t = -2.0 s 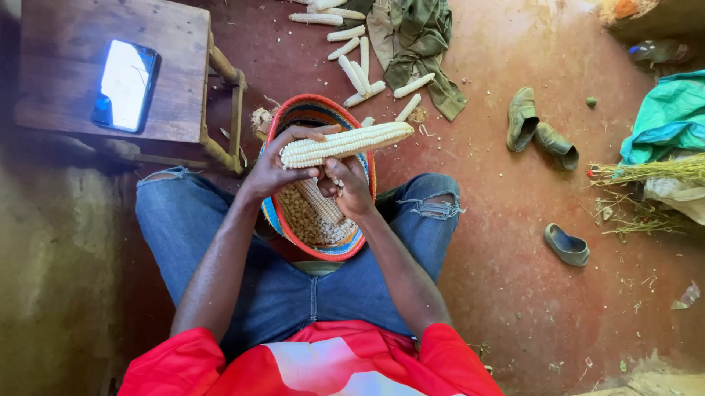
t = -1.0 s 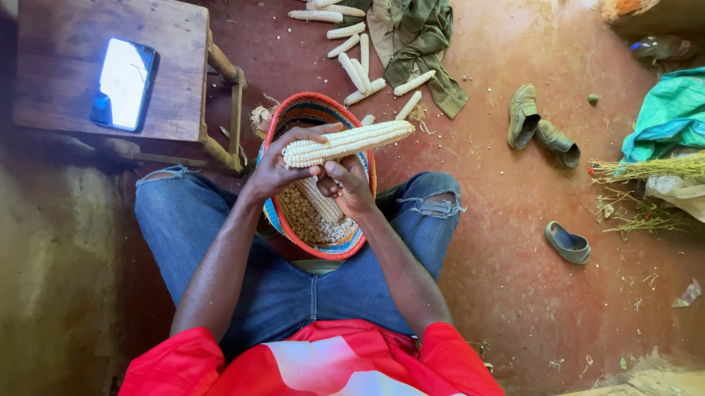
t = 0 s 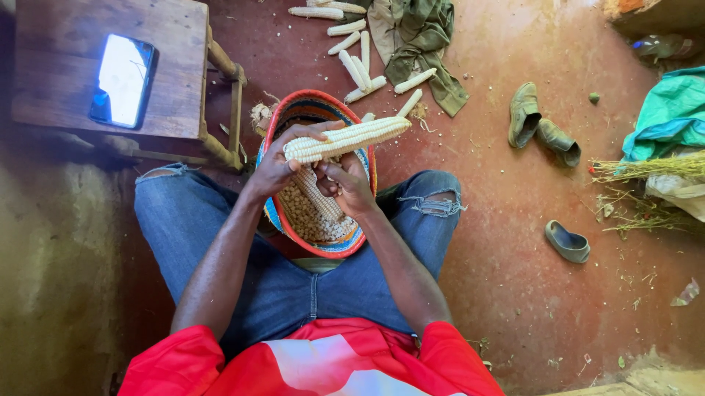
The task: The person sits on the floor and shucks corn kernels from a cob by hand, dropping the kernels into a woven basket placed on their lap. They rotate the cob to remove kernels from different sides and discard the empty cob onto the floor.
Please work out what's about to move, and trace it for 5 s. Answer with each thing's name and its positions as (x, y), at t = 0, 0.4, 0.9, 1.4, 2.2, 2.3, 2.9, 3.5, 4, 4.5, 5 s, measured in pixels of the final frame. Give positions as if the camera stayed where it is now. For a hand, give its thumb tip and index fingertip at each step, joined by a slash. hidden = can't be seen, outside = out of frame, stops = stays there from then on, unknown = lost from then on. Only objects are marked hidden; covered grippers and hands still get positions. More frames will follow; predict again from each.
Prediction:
left hand: (298, 165)/(326, 131) (291, 165)/(325, 137) (303, 166)/(329, 148) (299, 148)/(320, 148) (303, 151)/(329, 143) (295, 148)/(328, 142) (299, 142)/(324, 144) (298, 142)/(321, 151) (303, 153)/(328, 158) (296, 143)/(326, 150) (297, 141)/(329, 149)
right hand: (325, 164)/(322, 149) (335, 155)/(320, 154) (327, 160)/(319, 158) (320, 165)/(317, 158) (320, 162)/(315, 154) (319, 163)/(315, 154) (317, 171)/(314, 156) (310, 172)/(308, 156) (309, 183)/(309, 160) (309, 177)/(309, 159) (304, 181)/(309, 157)

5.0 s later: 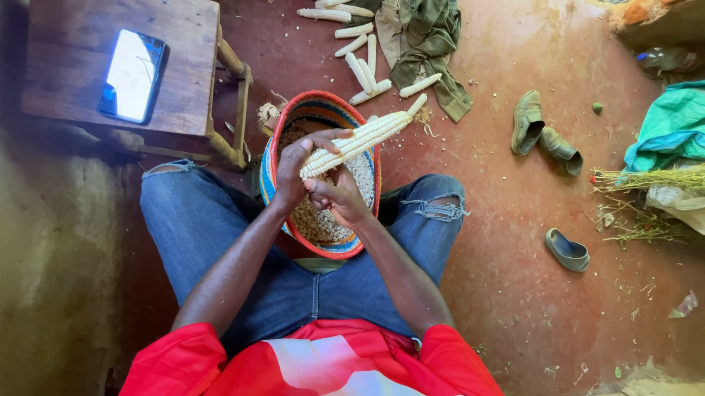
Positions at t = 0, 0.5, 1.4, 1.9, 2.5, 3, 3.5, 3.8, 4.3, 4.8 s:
large white corn cob with kernels: (356, 144) (357, 144) (362, 139) (360, 140) (360, 141) (359, 141) (359, 143) (354, 142) (327, 147) (316, 150)
left hand: (307, 142)/(339, 151) (309, 140)/(337, 150) (319, 145)/(342, 154) (317, 142)/(340, 153) (314, 143)/(337, 154) (311, 140)/(335, 151) (312, 139)/(335, 156) (301, 134)/(329, 149) (257, 117)/(294, 140) (250, 117)/(284, 142)
right hand: (311, 182)/(317, 158) (314, 181)/(316, 159) (313, 180)/(317, 159) (311, 186)/(315, 156) (309, 187)/(312, 158) (309, 181)/(313, 155) (310, 183)/(312, 162) (308, 181)/(310, 157) (342, 161)/(338, 140) (390, 142)/(352, 134)

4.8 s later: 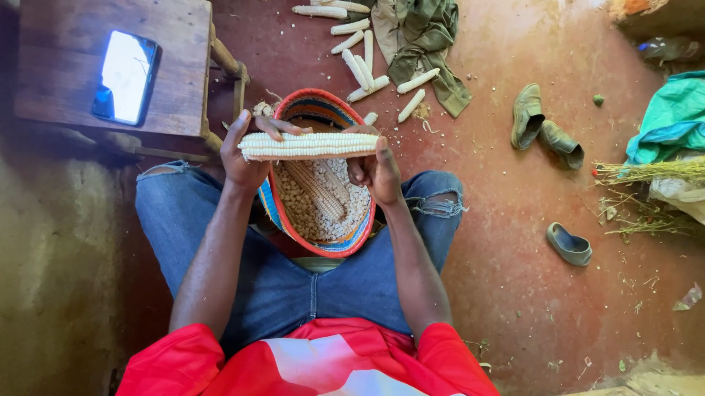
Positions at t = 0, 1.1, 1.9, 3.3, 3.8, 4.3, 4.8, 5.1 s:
large white corn cob with kernels: (312, 146) (308, 135) (296, 139) stops
left hand: (245, 114)/(279, 139) (316, 161)/(309, 113) (307, 156)/(295, 124) (307, 155)/(301, 117) (304, 162)/(294, 127) (295, 144)/(303, 113) (303, 157)/(300, 115) (304, 157)/(290, 122)
right hand: (387, 137)/(348, 130) (387, 135)/(350, 121) (365, 142)/(341, 123) (359, 143)/(337, 133) (358, 143)/(338, 138) (350, 147)/(338, 132) (349, 144)/(338, 138) (345, 150)/(335, 139)

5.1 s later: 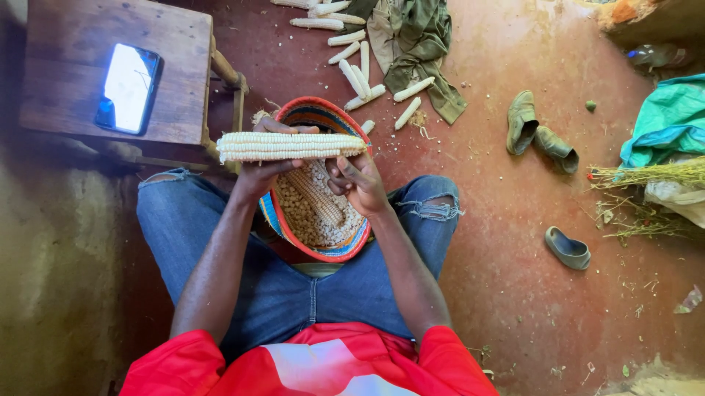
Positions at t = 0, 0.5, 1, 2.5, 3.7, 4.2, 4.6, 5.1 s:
large white corn cob with kernels: (291, 146) (295, 148) (303, 148) (312, 154) (313, 163) (329, 163) (322, 162) (313, 148)
left hand: (302, 166)/(289, 132) (305, 166)/(299, 131) (314, 163)/(307, 127) (317, 166)/(308, 139) (322, 174)/(312, 149) (335, 179)/(329, 156) (335, 177)/(330, 146) (325, 161)/(315, 132)
right hand: (342, 158)/(332, 147) (344, 154)/(334, 142) (351, 147)/(341, 141) (347, 149)/(345, 159) unknown

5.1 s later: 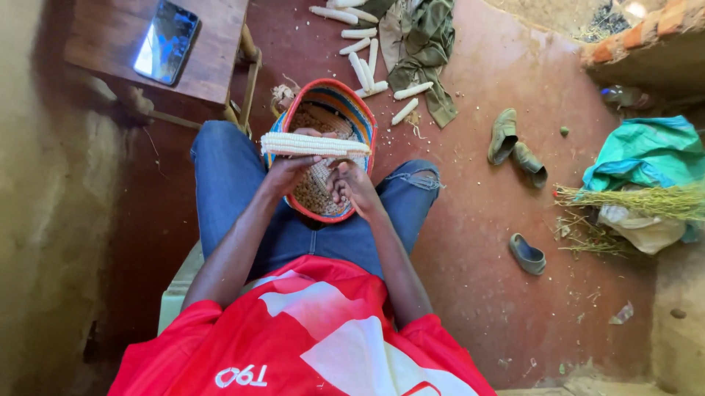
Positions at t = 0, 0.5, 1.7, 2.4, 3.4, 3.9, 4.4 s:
large white corn cob with kernels: (315, 146) (321, 150) (323, 147) (322, 147) (324, 146) (328, 150) (334, 151)
left hand: (323, 159)/(318, 133) (326, 160)/(322, 136) (332, 158)/(327, 133) (330, 161)/(325, 134) (333, 161)/(327, 138) stops
right hand: (345, 160)/(331, 176) (354, 153)/(345, 158) (352, 157)/(351, 160) (352, 153)/(350, 167) (351, 158)/(344, 164) (353, 155)/(352, 166) (361, 152)/(359, 166)

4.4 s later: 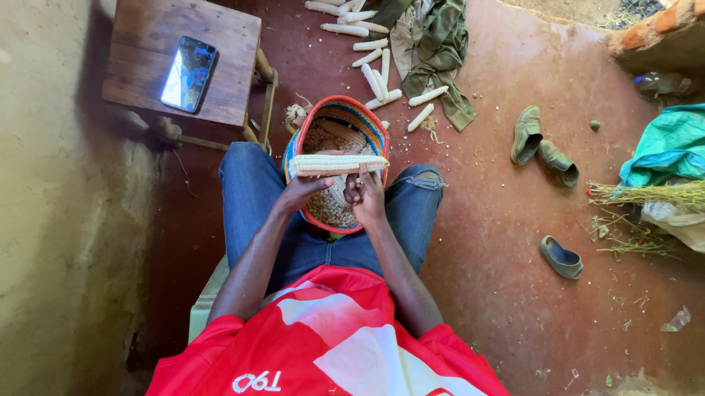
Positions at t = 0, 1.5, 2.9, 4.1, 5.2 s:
right hand: (365, 164)/(364, 177) (360, 167)/(360, 173) (355, 168)/(351, 180) (351, 174)/(350, 182) (353, 167)/(352, 176)

